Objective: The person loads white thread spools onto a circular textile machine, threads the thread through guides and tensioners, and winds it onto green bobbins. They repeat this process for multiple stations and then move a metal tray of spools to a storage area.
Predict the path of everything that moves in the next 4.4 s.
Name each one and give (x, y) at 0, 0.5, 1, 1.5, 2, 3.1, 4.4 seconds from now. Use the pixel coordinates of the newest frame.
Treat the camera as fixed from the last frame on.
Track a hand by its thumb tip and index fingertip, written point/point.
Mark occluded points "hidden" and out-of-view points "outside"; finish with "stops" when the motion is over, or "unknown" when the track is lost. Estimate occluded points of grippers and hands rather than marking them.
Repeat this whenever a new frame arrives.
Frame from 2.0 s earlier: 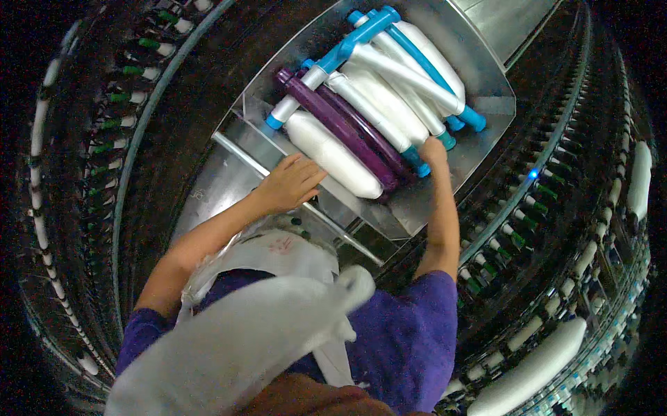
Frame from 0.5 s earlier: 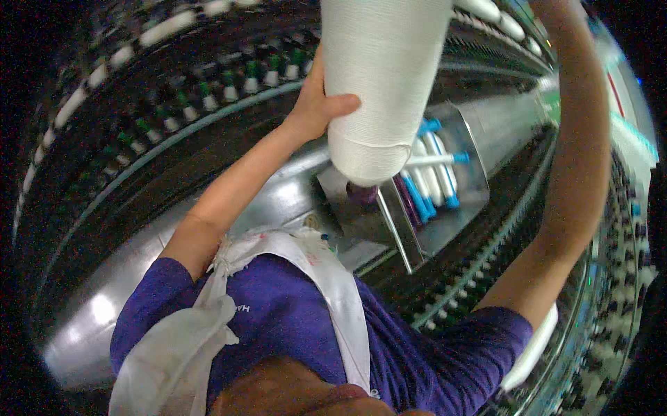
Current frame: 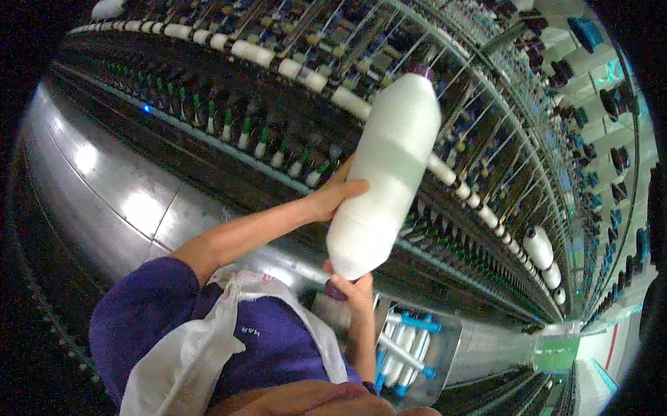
large white spool with purple core: (384, 177) (382, 105) (425, 11) outside hidden hidden hidden
left hand: (368, 189)/(366, 157) (377, 100)/(370, 74) outside outside outside outside (377, 6)/(371, 17)
right hand: (333, 276)/(339, 260) (318, 196)/(326, 187) (394, 40)/(397, 39) outside outside outside outside

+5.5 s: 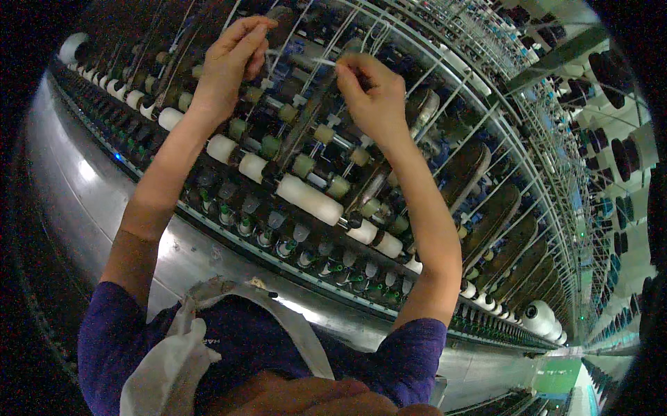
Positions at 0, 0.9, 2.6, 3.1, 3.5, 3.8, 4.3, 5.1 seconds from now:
white fibre strand: (304, 58) (383, 89) (308, 114) (324, 104) (136, 152) (129, 230) hidden hidden
left hand: (271, 34)/(283, 34) (323, 120)/(329, 109) (277, 131)/(281, 113) (298, 100)/(309, 106) (109, 156)/(117, 154) (130, 253)/(130, 241) (127, 233)/(125, 224) (138, 155)/(138, 140)
right hand: (333, 71)/(336, 65) (404, 95)/(405, 91) (351, 105)/(339, 102) (354, 113)/(358, 108) (365, 127)/(357, 106) (213, 190)/(212, 179) (153, 218)/(150, 213) (113, 246)/(113, 238)

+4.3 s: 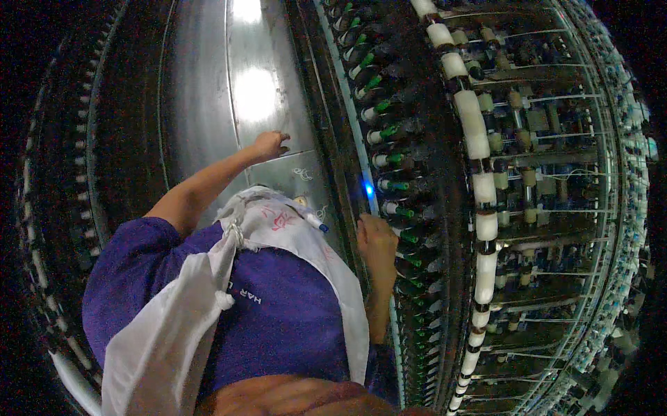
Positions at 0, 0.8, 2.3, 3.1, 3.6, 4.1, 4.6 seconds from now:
green bobbin with white thread: hidden (371, 89) (273, 68) (275, 36) (286, 22) (297, 10) (363, 18)
left hand: (285, 148)/(290, 137) (369, 104)/(383, 92) (331, 67)/(331, 77) (280, 61)/(298, 59) (297, 18)/(300, 17) (306, 13)/(311, 10) (371, 52)/(387, 48)
right hand: (364, 225)/(366, 218) (280, 176)/(287, 169) (276, 91)/(277, 98) (350, 130)/(356, 129) (346, 118)/(375, 119) (353, 124)/(357, 125) (387, 90)/(386, 92)

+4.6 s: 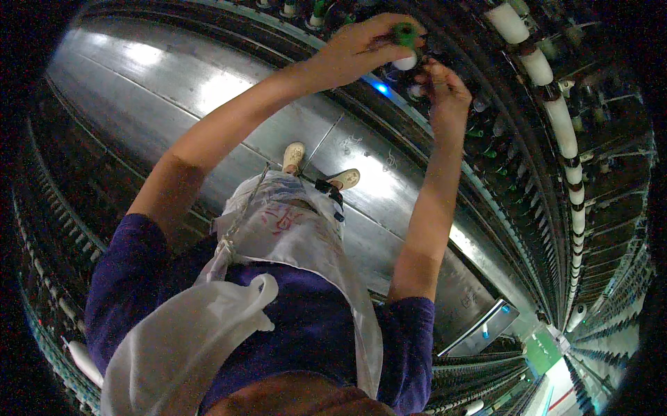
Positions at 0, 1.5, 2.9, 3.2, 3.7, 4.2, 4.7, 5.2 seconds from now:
green bobbin with white thread: (404, 46) (447, 112) stops
green bobbin with white thread: (448, 112) (448, 112) (448, 112) (448, 112) (463, 124) (476, 136) (486, 146) (472, 229)
white fluff tuft: hidden hidden (409, 31) (331, 111) (392, 193) (429, 224) hidden hidden
left hand: (405, 52)/(415, 31) (452, 57)/(449, 43) (380, 48)/(381, 43) (336, 150)/(332, 150) (396, 186)/(398, 190) (425, 184)/(428, 168) (490, 134)/(488, 121) (511, 159)/(502, 166)
right hand: (432, 68)/(426, 65) (546, 19)/(552, 31) (408, 146)/(410, 144) (355, 152)/(358, 135) (399, 187)/(397, 184) (426, 228)/(433, 221) (416, 231)/(421, 225) (433, 200)/(430, 205)

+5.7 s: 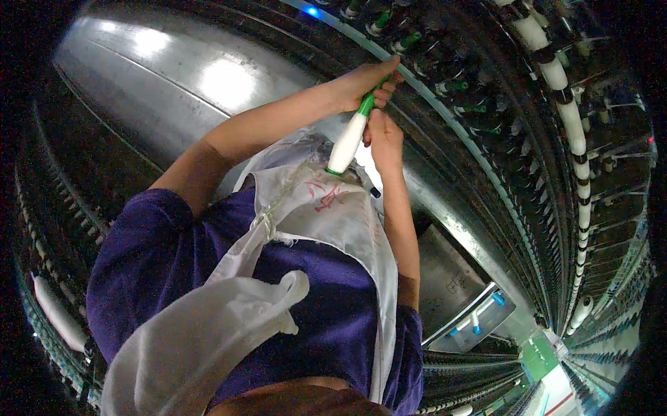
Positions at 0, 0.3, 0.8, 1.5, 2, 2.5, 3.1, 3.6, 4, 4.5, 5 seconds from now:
green bobbin with white thread: (352, 133) (350, 132) (357, 139) (250, 38) (246, 33) (294, 19) (441, 64) (429, 68) stops
left hand: (397, 58)/(399, 82) (394, 60)/(399, 83) (394, 99)/(395, 120) (252, 18)/(252, 19) (255, 18)/(252, 6) (292, 14)/(301, 0) (446, 69)/(446, 54) (402, 97)/(405, 80) (288, 137)/(312, 132) (276, 142)/(282, 140) (287, 137)/(292, 132)
right hand: (374, 112)/(368, 127) (370, 129)/(363, 126) (394, 119)/(387, 118) (406, 82)/(415, 81) (411, 88)/(418, 76) (427, 95)/(429, 93) (533, 84)/(522, 74) (523, 68)/(516, 64) (479, 75)/(479, 75) (553, 35)/(556, 35) (508, 72)/(512, 72)

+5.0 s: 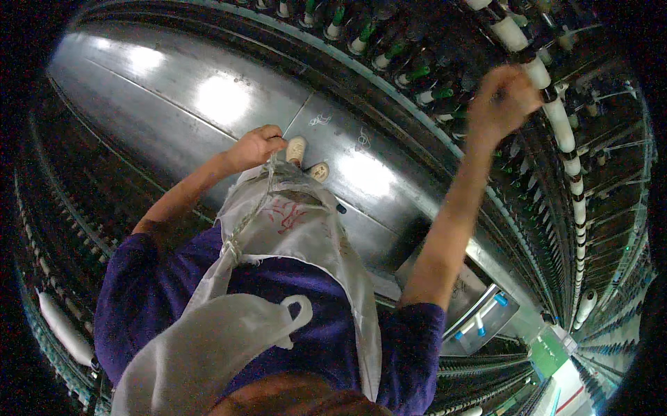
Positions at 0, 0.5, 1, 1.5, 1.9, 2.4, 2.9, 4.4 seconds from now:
left hand: (279, 151)/(283, 145) (322, 91)/(343, 84) unknown
right hand: (488, 70)/(492, 70) (356, 99)/(358, 86) outside outside outside outside outside (396, 294)/(404, 295)

